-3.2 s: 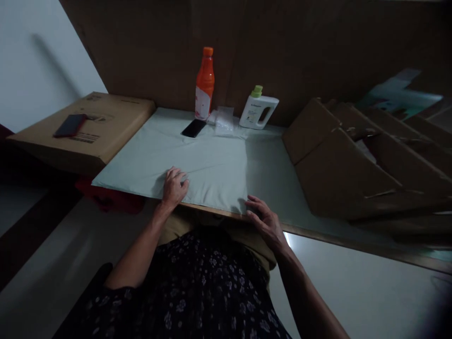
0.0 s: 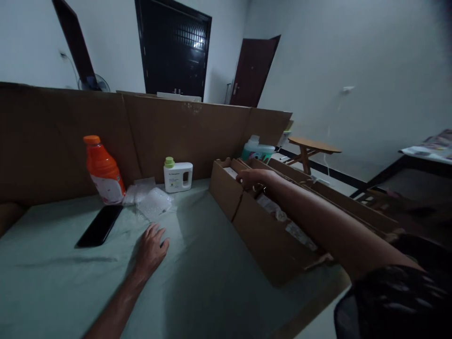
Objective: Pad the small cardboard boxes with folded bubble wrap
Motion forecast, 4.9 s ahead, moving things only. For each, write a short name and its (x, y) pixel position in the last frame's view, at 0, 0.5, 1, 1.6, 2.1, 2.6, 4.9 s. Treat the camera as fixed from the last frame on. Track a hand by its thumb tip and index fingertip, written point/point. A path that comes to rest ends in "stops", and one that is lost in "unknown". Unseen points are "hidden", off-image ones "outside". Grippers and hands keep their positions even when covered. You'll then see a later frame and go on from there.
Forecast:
left hand: (165, 237)/(166, 231) (164, 237)/(167, 231) (165, 236)/(166, 230) (164, 237)/(166, 231) (164, 239)/(163, 233) (165, 240)/(162, 233) (142, 221)/(142, 211)

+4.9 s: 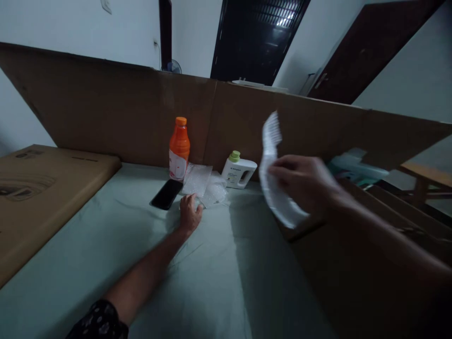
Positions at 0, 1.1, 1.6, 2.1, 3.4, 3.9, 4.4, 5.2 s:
long bubble wrap strip: (274, 177) (191, 184) stops
rolled bubble wrap: hidden hidden hidden hidden hidden hidden (357, 163) (199, 174)
bubble wrap sheet: hidden hidden hidden hidden (265, 241) (267, 243) (266, 240) (199, 216)
left hand: (198, 206)/(199, 197) (200, 216)/(200, 218) unknown
right hand: (252, 168)/(252, 170) outside unknown

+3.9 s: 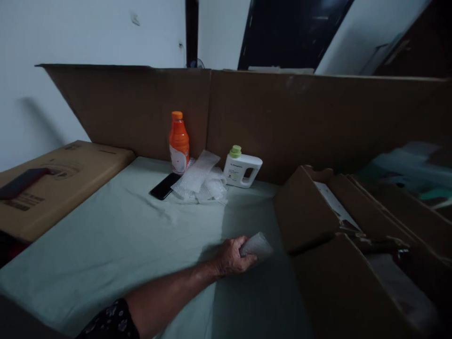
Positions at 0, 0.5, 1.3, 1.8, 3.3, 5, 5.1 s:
small open cardboard box with snack packets: (367, 287) (367, 287) (367, 287) (367, 287) (367, 287) (222, 246) (216, 221)
rolled bubble wrap: hidden (381, 157) (197, 168) stops
bubble wrap sheet: (256, 248) (255, 243) (185, 207) (208, 164) (211, 172) stops
left hand: (255, 258)/(250, 254) (254, 255)/(254, 248) (183, 205)/(190, 202) (183, 205)/(190, 200) (167, 206)/(156, 191) (177, 269)/(182, 235) (178, 242)/(181, 216)

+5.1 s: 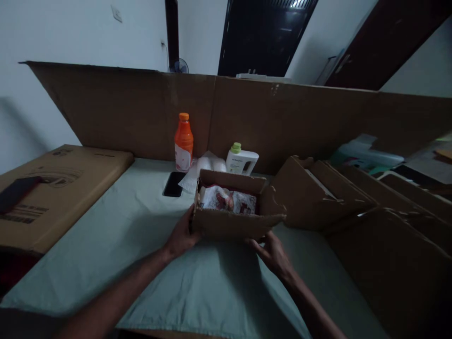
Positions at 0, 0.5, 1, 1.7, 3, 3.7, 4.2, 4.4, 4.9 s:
small open cardboard box with snack packets: (233, 209) (224, 195) (223, 195) (218, 194) (215, 187) stops
bubble wrap sheet: (218, 165) (224, 162) (230, 159) (274, 223) (208, 261) (209, 256) (160, 243) (153, 245) (153, 245)
bubble wrap sheet: hidden hidden hidden hidden (213, 264) (227, 243) (263, 256) (266, 257) (235, 277)
left hand: (203, 231)/(200, 209) (193, 215)/(190, 199) (191, 214)/(189, 200) (188, 209)/(186, 202) (211, 254)/(199, 233) (211, 263)/(208, 231) (158, 240)/(162, 227) (176, 243)/(178, 223) (217, 308)/(220, 286)
right hand: (248, 237)/(252, 235) (248, 192)/(246, 195) (244, 170)/(242, 173) (244, 215)/(244, 206) (215, 302)/(219, 253) (232, 251)/(227, 247) (291, 254)/(290, 251) (289, 257)/(286, 253) (250, 231)/(247, 229)

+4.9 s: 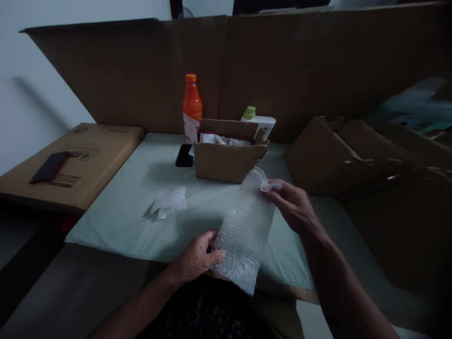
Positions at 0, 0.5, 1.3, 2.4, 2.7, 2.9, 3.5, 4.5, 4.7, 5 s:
bubble wrap sheet: (168, 202) (168, 199) (219, 236) (220, 266) (220, 268) (221, 265) (219, 227) (219, 231) stops
bubble wrap sheet: (244, 231) (217, 199) (217, 199) (217, 199) (217, 199) (217, 199) (217, 199) (217, 199) (217, 199) (217, 203)
left hand: (227, 251)/(231, 237) (165, 204)/(166, 194) (199, 238)/(198, 238) (216, 276)/(220, 269) (210, 280)/(215, 289) (189, 269)/(190, 272) (209, 236)/(210, 227) (205, 238)/(201, 212) (211, 256)/(211, 220) (201, 265)/(215, 233)
right hand: (261, 189)/(258, 190) (247, 207)/(244, 203) (244, 209)/(240, 207) (238, 276)/(219, 262) (230, 269)/(217, 258) (228, 265)/(218, 256) (228, 240)/(227, 241) (235, 260)/(223, 254) (234, 251)/(224, 250) (240, 257)/(224, 250)

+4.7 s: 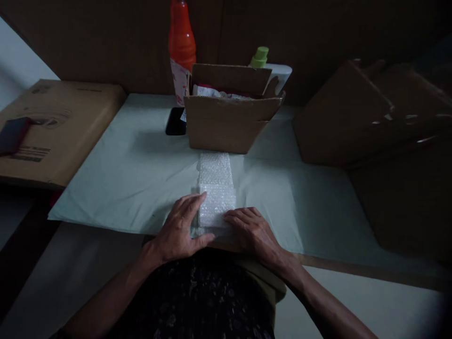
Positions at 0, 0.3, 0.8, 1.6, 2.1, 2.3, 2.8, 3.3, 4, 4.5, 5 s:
bubble wrap sheet: (217, 207) (216, 208) (217, 203) (215, 193) (215, 187) (215, 181) (210, 197) (223, 201) (279, 127) (225, 108) (226, 104)
bubble wrap sheet: (215, 172) (215, 175) (215, 180) (213, 176) (214, 177) (215, 174) (209, 192) (222, 200) (279, 127) (226, 109) (226, 104)
left hand: (208, 230)/(208, 194) (198, 238)/(213, 207) (206, 227)/(212, 200) (206, 213)/(214, 197) (206, 188)/(206, 177) (202, 188)/(198, 174) (216, 207)/(218, 193) (223, 215)/(224, 202) (201, 112)/(208, 87) (196, 120)/(210, 115) (188, 122)/(179, 101)
right hand: (232, 223)/(222, 223) (239, 230)/(222, 224) (232, 211)/(224, 213) (228, 208)/(219, 204) (225, 205)/(218, 195) (224, 192)/(218, 185) (221, 206)/(217, 198) (227, 199)/(227, 194) (282, 147)/(280, 144) (231, 113)/(227, 114) (313, 88)/(305, 96)

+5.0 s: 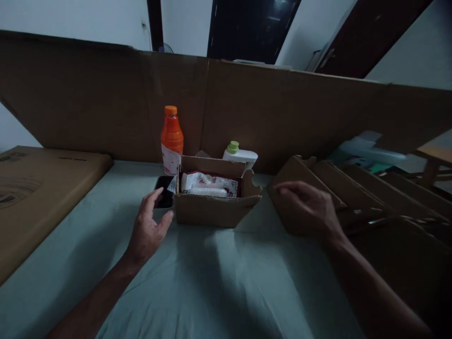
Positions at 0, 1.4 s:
small open cardboard box with snack packets: (213, 195) (181, 241)
right hand: (278, 189)/(272, 189) (208, 267)/(213, 246)

